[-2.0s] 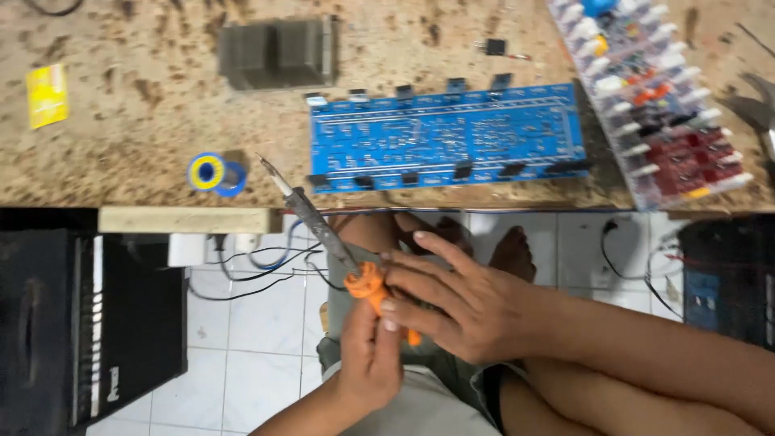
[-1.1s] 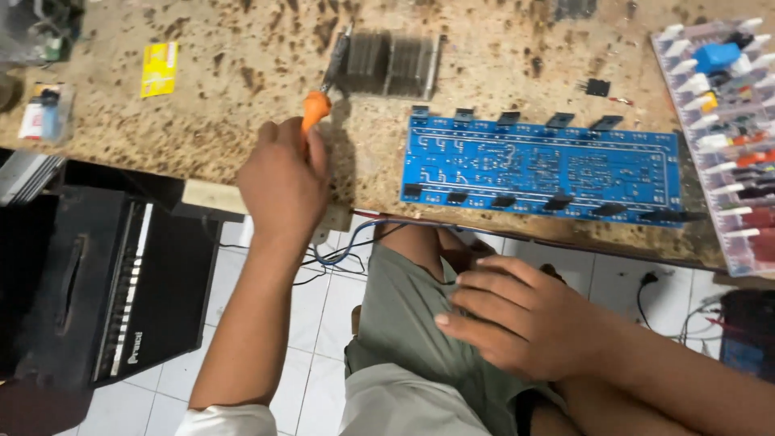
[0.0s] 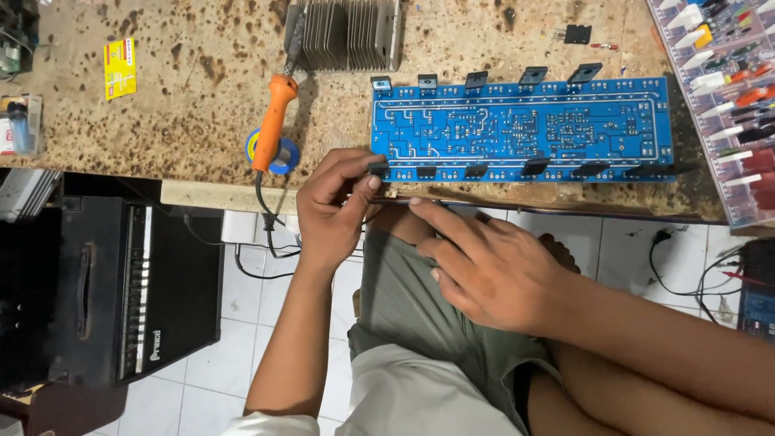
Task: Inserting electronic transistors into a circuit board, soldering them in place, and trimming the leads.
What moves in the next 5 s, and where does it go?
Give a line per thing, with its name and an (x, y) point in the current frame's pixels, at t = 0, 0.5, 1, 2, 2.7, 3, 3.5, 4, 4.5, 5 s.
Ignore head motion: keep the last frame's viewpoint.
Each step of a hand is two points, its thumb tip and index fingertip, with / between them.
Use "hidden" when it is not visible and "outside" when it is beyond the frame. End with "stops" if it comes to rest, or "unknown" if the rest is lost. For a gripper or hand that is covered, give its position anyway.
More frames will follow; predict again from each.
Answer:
black three-legged transistor: (576, 34) (576, 34) (576, 34) (576, 34) (576, 34) (576, 34) (576, 34) (576, 34) (571, 37) (505, 73)
left hand: (377, 182)/(383, 164) (382, 190)/(385, 168) (381, 187)/(384, 167) (382, 185)/(381, 164) (377, 184)/(375, 164) (379, 182)/(375, 161) (380, 182)/(377, 160) (378, 183)/(375, 159) (369, 178)/(368, 152) (371, 174)/(367, 146)
right hand: (440, 269)/(428, 244) (417, 256)/(403, 223) (440, 242)/(434, 228) (575, 230)/(586, 228) (627, 205)/(656, 179) (534, 196)/(549, 147) (523, 171)/(538, 166) (541, 157)/(545, 145) (571, 35)/(578, 13) (577, 25)/(575, 25)

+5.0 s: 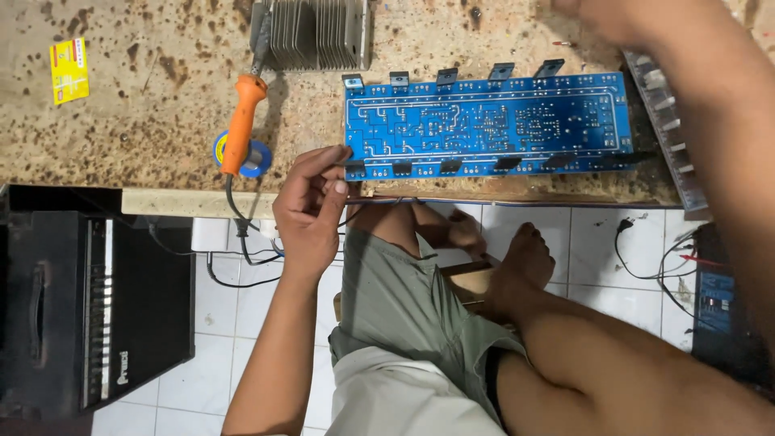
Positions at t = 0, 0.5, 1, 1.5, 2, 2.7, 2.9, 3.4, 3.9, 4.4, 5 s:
black three-legged transistor: (470, 73) (381, 127) (374, 161) (379, 169) (361, 173) (361, 172) (361, 169) (378, 167) (378, 171) (376, 169) (364, 204)
left hand: (343, 179)/(338, 150) (350, 186)/(342, 154) (368, 186)/(365, 164) (373, 190)/(369, 181) (362, 189)/(360, 181) (361, 190)/(358, 183) (364, 189)/(361, 180) (366, 196)/(366, 174) (369, 199)/(363, 177) (370, 201)/(361, 172) (324, 232)/(315, 200)
right hand: (537, 25)/(535, 24) (393, 146)/(369, 128) (385, 170)/(372, 155) (476, 97)/(472, 87) unknown

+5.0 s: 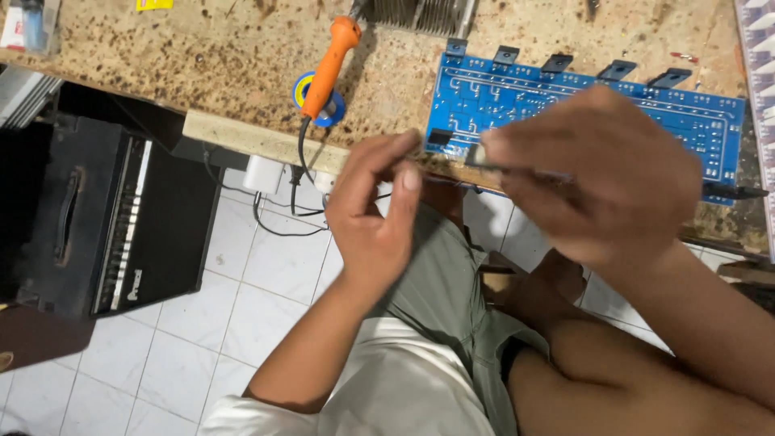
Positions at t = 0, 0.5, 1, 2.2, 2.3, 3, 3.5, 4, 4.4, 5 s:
black three-legged transistor: (475, 155) (460, 215) (460, 228) (395, 234) (396, 237) (385, 270) (412, 279) stops
black-handled metal cutters: outside outside outside outside outside outside (543, 304) (480, 283) (472, 295) (472, 292)
left hand: (417, 175)/(418, 141) (448, 230)/(461, 197) (448, 242)/(451, 220) (384, 234)/(402, 243) (383, 238)/(407, 239) (389, 284)/(393, 251) (411, 298)/(418, 277) (413, 291)/(422, 276) (416, 295)/(425, 284) (419, 293)/(428, 282)
right hand: (487, 158)/(494, 151) (472, 223)/(468, 228) (471, 246)/(464, 243) outside outside outside (550, 356)/(514, 316) (508, 325)/(466, 295) (502, 334)/(449, 282) (501, 329)/(458, 295)

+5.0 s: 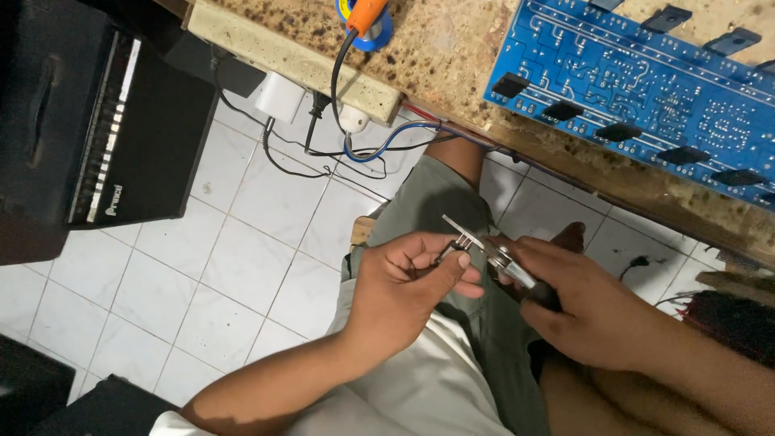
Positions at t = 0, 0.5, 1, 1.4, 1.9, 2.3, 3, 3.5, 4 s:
black three-legged transistor: (458, 246) (457, 249) (459, 250) (456, 253) (454, 251) (448, 250) (477, 240) (528, 265) (611, 246)
black-handled metal cutters: (510, 268) (510, 269) (510, 268) (508, 267) (539, 256) (711, 267) hidden hidden hidden
left hand: (461, 262)/(470, 251) (462, 265)/(471, 254) (462, 268)/(472, 258) (458, 268)/(468, 263) (459, 266)/(468, 249) (461, 264)/(466, 248) (474, 241)/(490, 269) (525, 262)/(546, 269) (589, 246)/(611, 215)
right hand: (533, 309)/(493, 269) (529, 306)/(492, 244) (514, 295)/(495, 226) (511, 295)/(498, 219) (533, 293)/(521, 203) (670, 281)/(636, 211) (531, 249)/(563, 236) (549, 235)/(575, 234) (626, 277)/(642, 222)

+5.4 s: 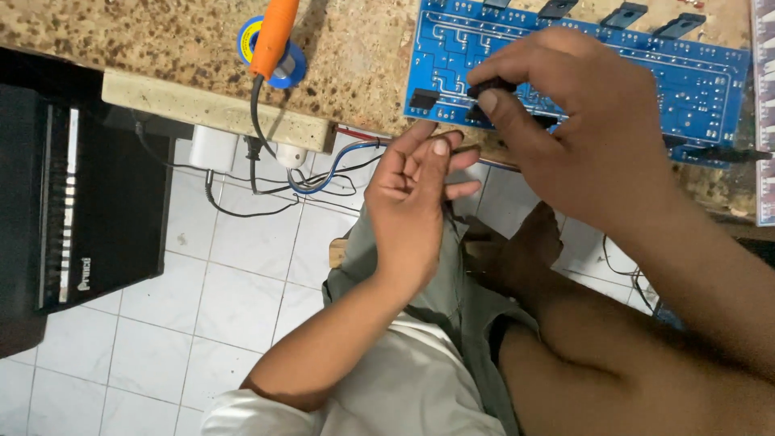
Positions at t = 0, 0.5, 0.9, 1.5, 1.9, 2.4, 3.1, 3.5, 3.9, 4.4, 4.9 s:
black three-legged transistor: (490, 87) (466, 93) (466, 94) (458, 99) (454, 101) (449, 101) (449, 95) (446, 97) (454, 96) (458, 94) (451, 96)
left hand: (442, 150)/(434, 123) (442, 136)/(449, 129) (445, 136)/(452, 135) (441, 136)/(448, 129) (440, 135)/(447, 131) (439, 133)/(445, 127) (439, 132)/(444, 129) (437, 133)/(442, 129) (440, 131)/(447, 128) stops
right hand: (490, 103)/(480, 79) (464, 104)/(455, 90) (464, 104)/(457, 92) (463, 108)/(454, 94) (458, 115)/(452, 100) (458, 123)/(455, 104) (458, 105)/(450, 91) (456, 106)/(458, 103) (458, 110)/(458, 105) (470, 108)/(490, 118) (465, 117)/(484, 115)

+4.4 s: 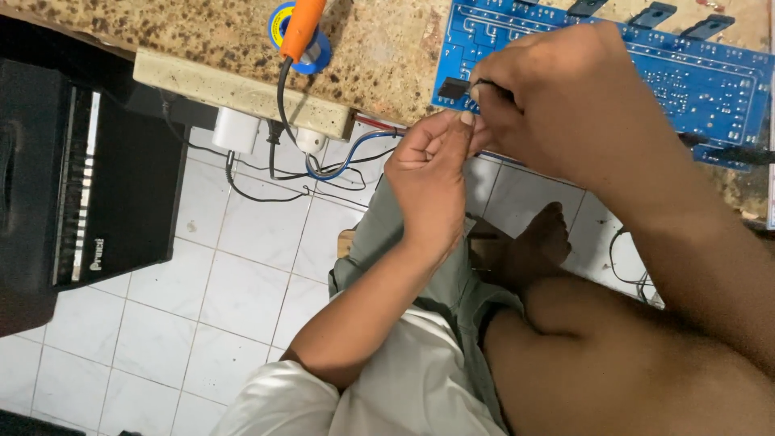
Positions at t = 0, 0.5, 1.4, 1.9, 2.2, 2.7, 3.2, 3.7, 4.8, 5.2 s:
right hand: (496, 100)/(516, 109) (490, 109)/(510, 106) (486, 125)/(471, 79) (487, 90)/(471, 70) (485, 85)/(470, 68) (487, 89)/(472, 77) (483, 87)/(472, 77) (483, 87)/(472, 69) (487, 93)/(479, 87) (487, 85)/(477, 74)

